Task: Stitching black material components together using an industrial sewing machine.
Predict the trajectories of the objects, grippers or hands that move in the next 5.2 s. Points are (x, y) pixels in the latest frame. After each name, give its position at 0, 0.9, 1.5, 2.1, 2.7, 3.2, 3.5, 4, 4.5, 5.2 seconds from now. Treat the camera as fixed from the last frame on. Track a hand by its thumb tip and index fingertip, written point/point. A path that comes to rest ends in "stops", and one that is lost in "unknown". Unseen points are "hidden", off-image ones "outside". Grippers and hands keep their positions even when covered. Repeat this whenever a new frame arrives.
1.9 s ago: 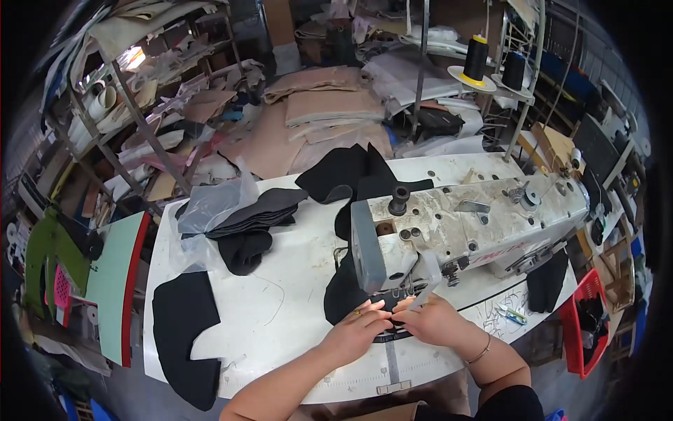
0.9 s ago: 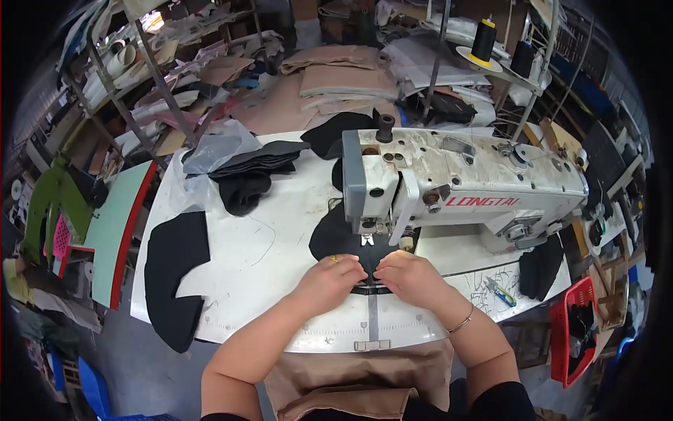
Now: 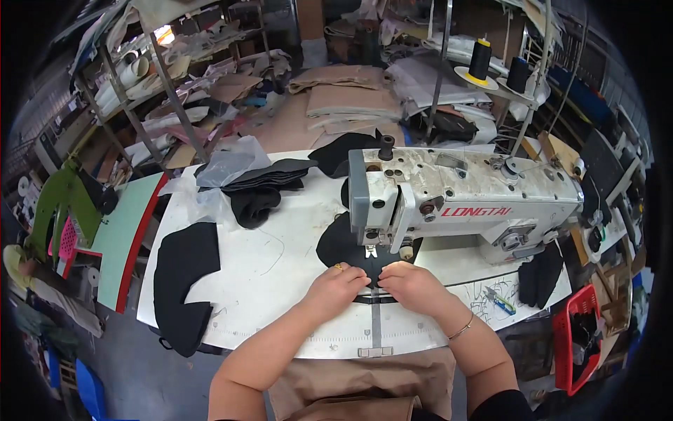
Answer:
stitched black fabric assembly: (345, 240) (340, 229) (338, 216) (335, 213) stops
small curved black fabric piece: (539, 276) (539, 276) (539, 276) (539, 276) (539, 276) (539, 276) (539, 274) (559, 282) (380, 386) (353, 386)
left hand: (353, 289)/(366, 281) (351, 279)/(364, 269) (350, 270)/(361, 257) (349, 268)/(360, 250) (347, 266)/(359, 246) (337, 263)/(348, 247) (339, 259)/(350, 246) (389, 334)/(400, 317) (379, 375)/(386, 370) (348, 377)/(355, 372)
right hand: (389, 290)/(383, 285) (389, 281)/(380, 275) (395, 276)/(382, 264) (507, 267)/(520, 250) (499, 271)/(510, 256) (515, 278)/(529, 265) (536, 276)/(549, 265) (535, 309)/(540, 296) (401, 351)/(393, 335) (373, 347)/(373, 340)

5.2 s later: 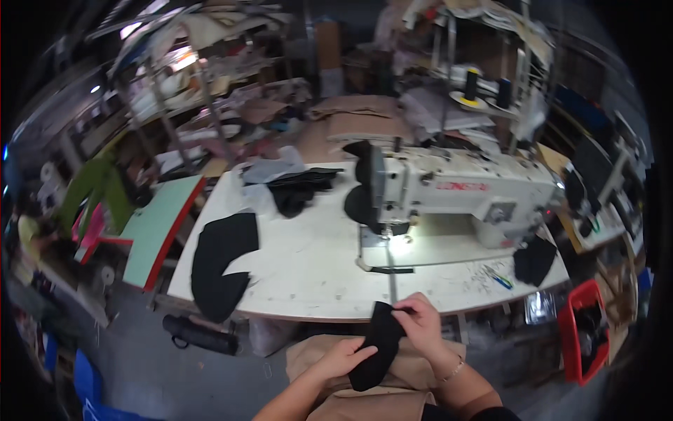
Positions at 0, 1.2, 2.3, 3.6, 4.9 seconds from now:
small curved black fabric piece: (380, 345) (429, 320) (436, 301) (414, 290) (415, 287)
large notched black fabric panel: (213, 261) (220, 256) (300, 337) (369, 285) (367, 280)
left hand: (373, 348)/(378, 347) (250, 231)/(251, 228) (350, 297)/(349, 297) (383, 248)/(382, 246) (384, 244)/(385, 241)
right hand: (396, 314)/(396, 306) (445, 287)/(448, 279) (425, 261)/(417, 257) (410, 244)/(420, 244) (508, 251)/(516, 244)

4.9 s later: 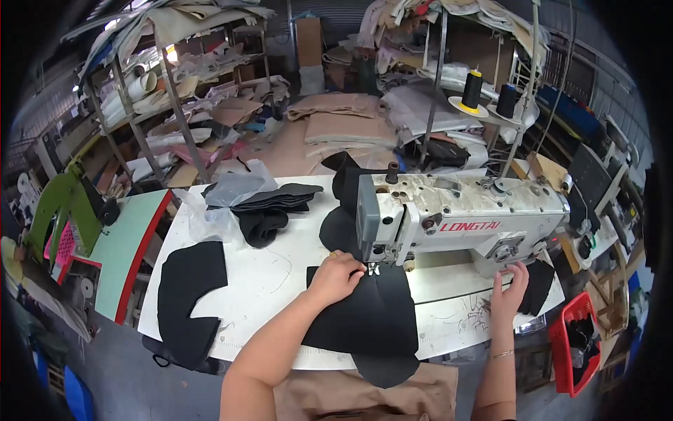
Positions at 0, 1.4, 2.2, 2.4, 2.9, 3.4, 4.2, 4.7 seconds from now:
small curved black fabric piece: (396, 321) (397, 320) (370, 286) (414, 265) (401, 285) (399, 283) (393, 292) (392, 289)
large notched black fabric panel: (343, 318) (342, 302) (316, 311) (343, 309) (337, 304) stops
left hand: (360, 274)/(361, 270) (374, 352)/(393, 320) (356, 326)/(348, 314) (368, 354)/(389, 335) (385, 359)/(393, 340) (385, 360)/(395, 343) (382, 361)/(388, 347) (381, 358)/(388, 342)
right hand: (499, 275)/(508, 268) (415, 367)/(411, 339) (407, 326)/(399, 319) (440, 268)/(437, 261) (398, 331)/(398, 325) (411, 317)/(404, 308) (392, 337)/(385, 328) (392, 335)/(383, 323)

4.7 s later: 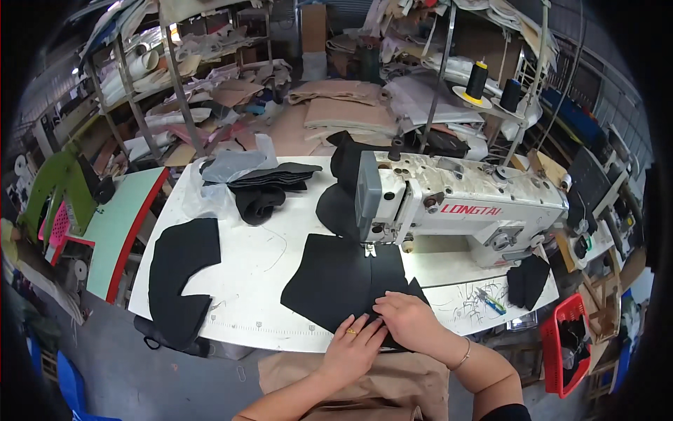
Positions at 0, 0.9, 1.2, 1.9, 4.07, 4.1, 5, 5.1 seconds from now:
small curved black fabric piece: (388, 274) (374, 272) (390, 268) (384, 268) (390, 283) (391, 284) (394, 288) (394, 289)
large notched black fabric panel: (330, 282) (324, 278) (335, 275) (331, 278) (331, 263) (332, 263) (332, 243) (331, 243)
left hand: (375, 343)/(383, 327) (358, 341)/(372, 322) (358, 338)/(372, 315) (356, 344)/(373, 321) (364, 327)/(376, 314) (363, 327)/(375, 314) (365, 308)/(378, 296) (365, 308)/(380, 295)
right hand: (387, 321)/(379, 307) (371, 309)/(367, 299) (371, 313)/(370, 299) (373, 308)/(373, 297) (394, 292)/(381, 285) (393, 293)/(380, 287) (393, 278)/(385, 271) (391, 281)/(380, 270)

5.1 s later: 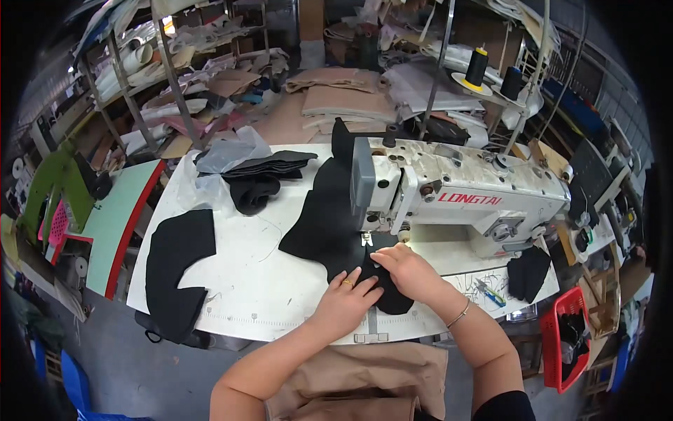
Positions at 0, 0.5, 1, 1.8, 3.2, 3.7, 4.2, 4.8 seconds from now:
large notched black fabric panel: (327, 233) (324, 223) (323, 224) (325, 227) (326, 224) (326, 222) (325, 215) (326, 212)
left hand: (362, 299)/(377, 286) (353, 303)/(367, 291) (353, 303)/(364, 293) (352, 312)/(366, 298) (354, 313)/(370, 292) (357, 307)/(370, 290) (352, 301)/(369, 285) (350, 296)/(368, 280)

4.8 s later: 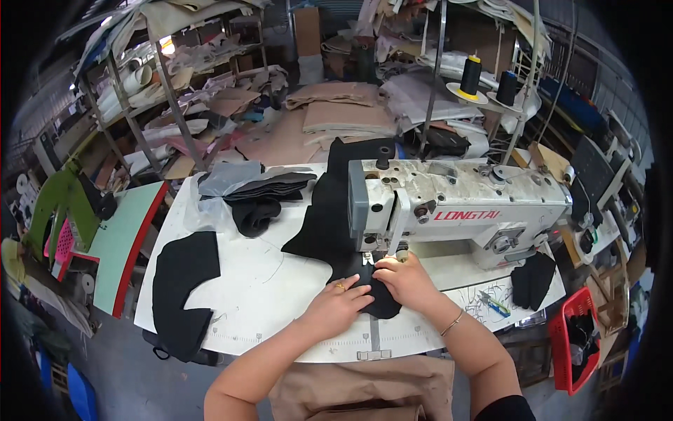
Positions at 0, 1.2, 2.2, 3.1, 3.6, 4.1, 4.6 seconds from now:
small curved black fabric piece: (383, 288) (382, 280) (383, 282) (382, 280) (376, 272) (380, 264) (378, 266)
large notched black fabric panel: (327, 232) (329, 213) (330, 217) (329, 214) (344, 261) (337, 253) (337, 256)
left hand: (353, 313)/(371, 297) (351, 297)/(367, 284) (351, 297)/(369, 282) (327, 257)/(322, 243) (371, 222)/(374, 210) (361, 293)/(363, 272) (351, 292)/(362, 282)
right hand: (384, 280)/(377, 276) (392, 270)/(378, 262) (392, 270)/(378, 261) (410, 280)/(392, 269) (378, 291)/(369, 285) (373, 279)/(373, 270) (387, 292)/(377, 285)

